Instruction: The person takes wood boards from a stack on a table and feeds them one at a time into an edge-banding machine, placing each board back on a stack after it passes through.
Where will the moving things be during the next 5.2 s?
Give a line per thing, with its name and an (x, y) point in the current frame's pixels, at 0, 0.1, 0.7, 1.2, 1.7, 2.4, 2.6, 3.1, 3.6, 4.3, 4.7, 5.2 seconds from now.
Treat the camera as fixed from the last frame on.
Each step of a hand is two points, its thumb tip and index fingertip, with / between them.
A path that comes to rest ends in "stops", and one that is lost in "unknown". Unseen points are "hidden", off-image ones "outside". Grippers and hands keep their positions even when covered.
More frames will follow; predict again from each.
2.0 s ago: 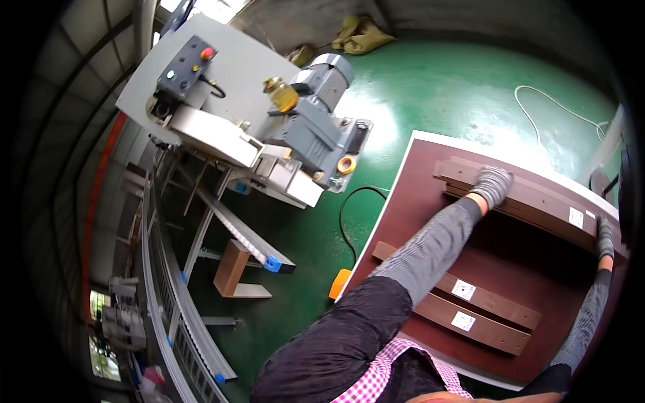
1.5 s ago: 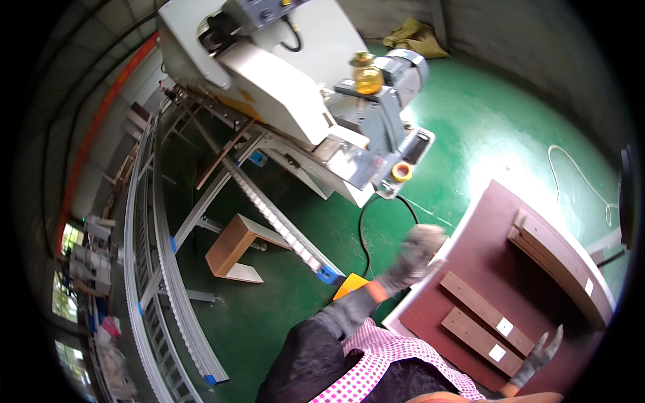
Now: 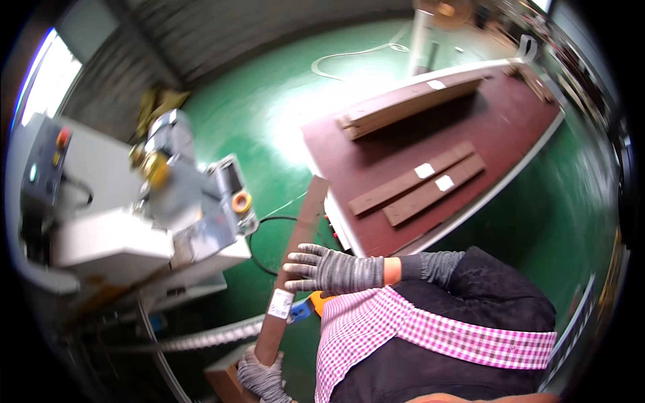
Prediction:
short brown wood board with white label: (292, 267) (342, 233) (432, 171) (412, 178) (396, 186) (421, 175) stops
short brown wood board with white label: hidden hidden hidden (124, 361) (124, 361) (124, 361) (135, 349) (172, 320) (367, 224) (437, 197) (430, 195) (432, 194)
left hand: (283, 356)/(255, 349) (301, 325)/(278, 315) (382, 212)/(373, 188) (377, 198)/(372, 184) (290, 270)/(275, 263) (178, 329)/(161, 342) (167, 326)/(152, 342) (195, 331)/(179, 333) (340, 275)/(315, 257) (405, 230)/(403, 204) (413, 218)/(407, 196) (284, 268)/(265, 266)
right hand: (319, 290)/(289, 284) (339, 253)/(320, 245) (435, 181)/(426, 164) (436, 176)/(428, 159) (410, 176)/(403, 162) (341, 224)/(334, 222) (346, 230)/(340, 227) (339, 242)/(338, 239) (365, 227)/(350, 205) (454, 200)/(450, 177) (455, 188)/(449, 167) (397, 212)/(386, 200)

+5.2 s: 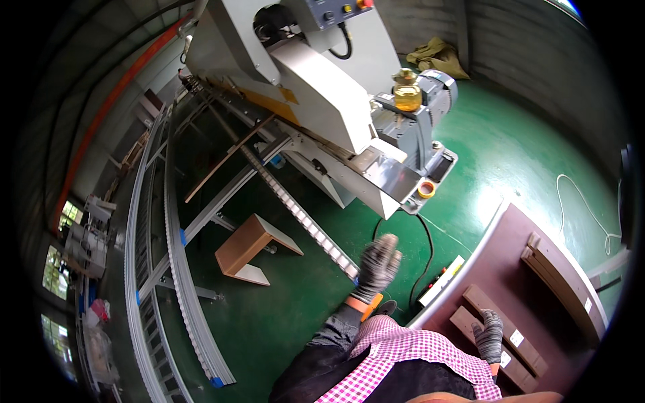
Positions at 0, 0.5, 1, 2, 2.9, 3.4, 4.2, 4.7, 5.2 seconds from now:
long brown wood board with white label: (229, 155) (229, 155) (248, 175) (459, 288) (551, 303) stops
long brown wood board with white label: hidden hidden hidden hidden hidden (218, 148) (218, 148) (218, 148) (244, 179)
left hand: (398, 253)/(394, 236) (285, 202)/(269, 183) (261, 191)/(251, 169) (386, 277)/(401, 255) (516, 275)/(527, 255) (415, 249)/(414, 231) (278, 198)/(262, 182) (257, 190)/(245, 172) (261, 200)/(253, 184)
right hand: (475, 327)/(483, 312) (436, 291)/(439, 277) (428, 292)/(433, 280) (453, 280)/(437, 272) (499, 385)/(498, 374) (485, 343)/(481, 332) (415, 257)/(411, 251) (424, 263)/(420, 259) (432, 276)/(429, 273)

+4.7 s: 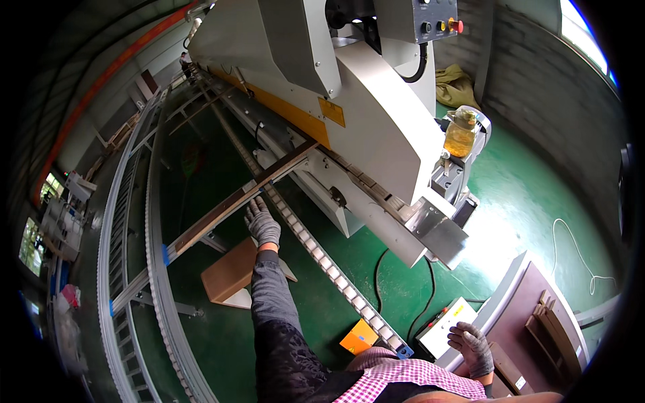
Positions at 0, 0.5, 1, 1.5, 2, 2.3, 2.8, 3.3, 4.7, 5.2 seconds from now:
long brown wood board with white label: (243, 194) (266, 219) (406, 337) (523, 350) (546, 348) stops
long brown wood board with white label: hidden hidden hidden hidden hidden hidden (235, 174) (235, 174) (296, 269) (491, 354)
left hand: (268, 221)/(255, 196) (269, 231)/(260, 209) (334, 351)/(310, 324) (492, 354)/(516, 331) (526, 331)/(536, 314) (508, 342)/(516, 327) (386, 297)/(380, 282) (301, 247)/(286, 224) (291, 290)/(278, 277) (440, 373)/(453, 348)
right hand: (467, 333)/(459, 324) (471, 344)/(463, 337) (421, 366)/(412, 350) (539, 356)/(528, 356) (548, 357)/(545, 354) (520, 378)/(519, 372) (496, 363)/(489, 356) (451, 337)/(443, 332) (438, 352)/(429, 348) (489, 363)/(475, 353)

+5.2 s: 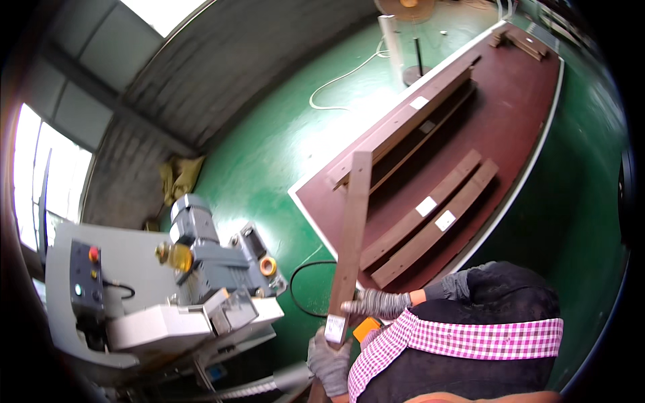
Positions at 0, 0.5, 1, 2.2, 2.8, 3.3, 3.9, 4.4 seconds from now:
long brown wood board with white label: (343, 292) (401, 164) (418, 134) (418, 134) (418, 134) (418, 134) (418, 134) hidden
long brown wood board with white label: hidden hidden hidden outside (219, 402) (242, 377) (385, 217) (422, 139)
left hand: (351, 340)/(324, 329) (343, 246)/(326, 228) (364, 226)/(347, 214) (237, 396)/outside (236, 397)/(216, 399) (286, 402)/(270, 402) (367, 264)/(353, 233) (358, 226)/(346, 201)
right hand: (343, 306)/(336, 309) (419, 144)/(416, 148) (422, 192)/(417, 193) (318, 325)/(320, 323) (338, 320)/(342, 316) (330, 360)/(328, 357) (397, 204)/(392, 212) (434, 128)/(432, 133)

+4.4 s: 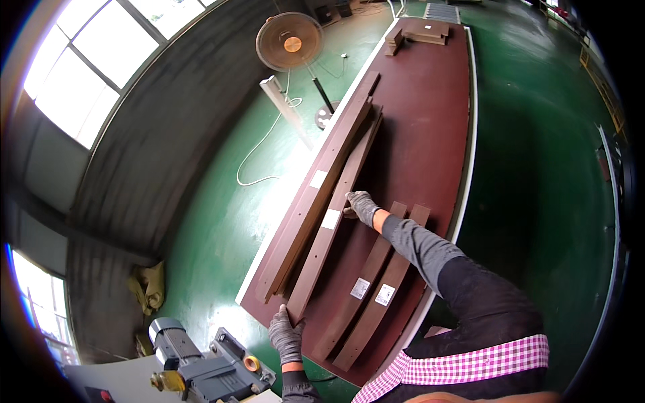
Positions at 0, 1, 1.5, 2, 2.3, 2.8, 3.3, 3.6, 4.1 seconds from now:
long brown wood board with white label: (330, 222) (321, 217) (313, 228) (325, 203) (325, 203) (325, 203) (325, 203) (325, 203) hidden
long brown wood board with white label: hidden hidden hidden hidden outside outside outside (292, 351) (321, 212)
left hand: (304, 322)/(282, 306) outside outside outside outside outside outside (310, 354)/(285, 342) (293, 306)/(271, 296)
right hand: (346, 190)/(346, 195) (316, 228)/(313, 224) (307, 224)/(306, 227) (316, 266)/(312, 263) (331, 266)/(325, 265) (312, 325)/(309, 326) outside (309, 333)/(312, 337) (332, 188)/(335, 194)

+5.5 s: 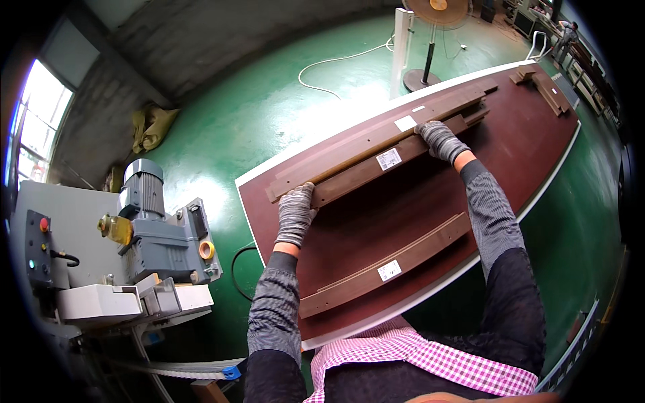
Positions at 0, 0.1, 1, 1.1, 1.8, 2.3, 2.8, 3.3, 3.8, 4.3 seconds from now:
short brown wood board with white label: (388, 160) (389, 160) (373, 152) (374, 145) stops
long brown wood board with white label: hidden hidden outside outside outside outside outside outside (235, 380) (382, 205)
left hand: (314, 208)/(309, 187) (316, 207)/(313, 186) (322, 203)/(307, 196) (327, 222)/(312, 210) (188, 385)/(172, 389) outside outside outside outside/(170, 399) (251, 293)/(239, 275)
right hand: (432, 145)/(420, 132) (432, 146)/(420, 132) (407, 275)/(384, 244) (403, 281)/(380, 253) (390, 267)/(376, 233) (269, 367)/(263, 350) outside/(246, 400) outside (269, 340)/(265, 333) (400, 206)/(393, 205)

